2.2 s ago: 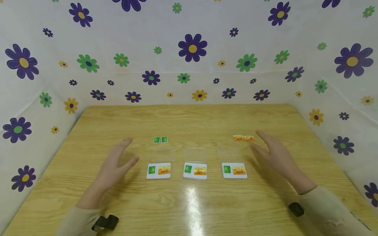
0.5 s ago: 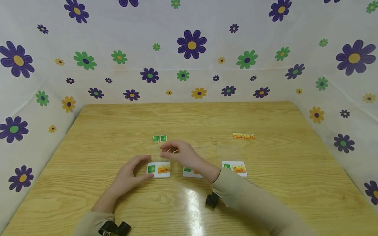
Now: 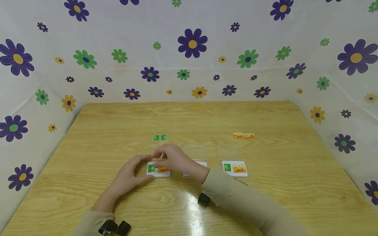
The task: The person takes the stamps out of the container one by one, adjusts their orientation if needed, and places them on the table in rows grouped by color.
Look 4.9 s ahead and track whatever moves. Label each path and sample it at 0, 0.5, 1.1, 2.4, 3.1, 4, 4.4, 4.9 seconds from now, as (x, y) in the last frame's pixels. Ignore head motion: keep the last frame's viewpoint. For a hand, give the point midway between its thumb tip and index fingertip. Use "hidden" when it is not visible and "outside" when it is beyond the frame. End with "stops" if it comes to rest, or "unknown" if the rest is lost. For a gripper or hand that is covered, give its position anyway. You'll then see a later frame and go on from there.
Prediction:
green stamp: (151, 168) (151, 168) (151, 168) (164, 137) (171, 134) stops
right hand: (155, 161) (153, 166) (153, 169) (166, 139) (171, 131) stops

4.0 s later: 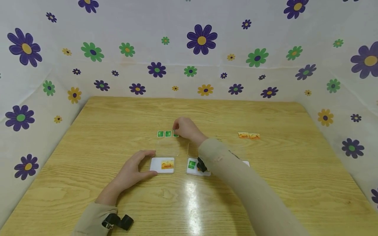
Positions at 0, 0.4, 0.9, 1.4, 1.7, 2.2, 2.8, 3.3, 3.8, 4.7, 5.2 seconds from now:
yellow-orange stamp: (168, 165) (168, 165) (168, 165) (168, 165) (168, 165) (168, 165) (167, 165) (167, 164) (168, 161) (184, 147) (205, 139)
right hand: (175, 131) (175, 132) (175, 131) (175, 129) (170, 135) (167, 158) (168, 163) (168, 163) (169, 162) (185, 147) (205, 136)

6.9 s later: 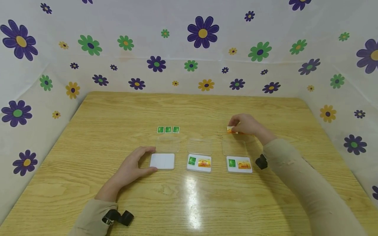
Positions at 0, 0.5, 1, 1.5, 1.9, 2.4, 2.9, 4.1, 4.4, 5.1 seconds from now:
right hand: (230, 128) (231, 129) (231, 128) (231, 129) (231, 126) (228, 125) (218, 133) (200, 153) (197, 157) (193, 161)

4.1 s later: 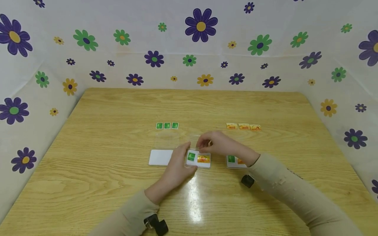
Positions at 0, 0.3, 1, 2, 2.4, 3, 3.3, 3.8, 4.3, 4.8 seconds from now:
green stamp: (191, 157) (191, 157) (190, 157) (196, 135) (186, 128) (183, 126) stops
right hand: (199, 149) (196, 153) (192, 157) (198, 135) (189, 127) (185, 126) (184, 126) (185, 126) (195, 132) (205, 149)

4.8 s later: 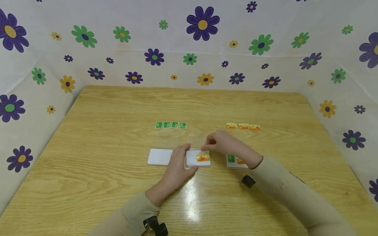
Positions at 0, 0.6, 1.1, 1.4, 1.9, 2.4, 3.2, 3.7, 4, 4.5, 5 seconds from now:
yellow-orange stamp: (203, 157) (203, 157) (205, 155) (209, 152) (224, 136) (242, 127) (267, 124) (267, 126) stops
right hand: (205, 149) (208, 155) (210, 152) (213, 148) (229, 133) (246, 124) (269, 121) (269, 123) (269, 124) stops

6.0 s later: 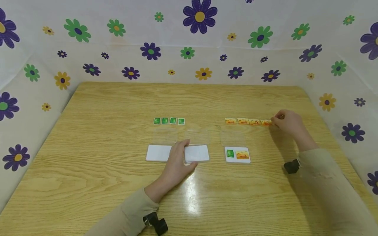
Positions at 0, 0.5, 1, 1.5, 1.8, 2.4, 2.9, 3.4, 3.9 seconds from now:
green stamp: (230, 153) (230, 153) (230, 153) (230, 153) (230, 153) (230, 153) (230, 152) (232, 146) (232, 126)
right hand: (271, 119) (262, 122) (246, 130) (237, 144) (234, 146) (231, 151) (230, 151) (233, 146) (232, 126)

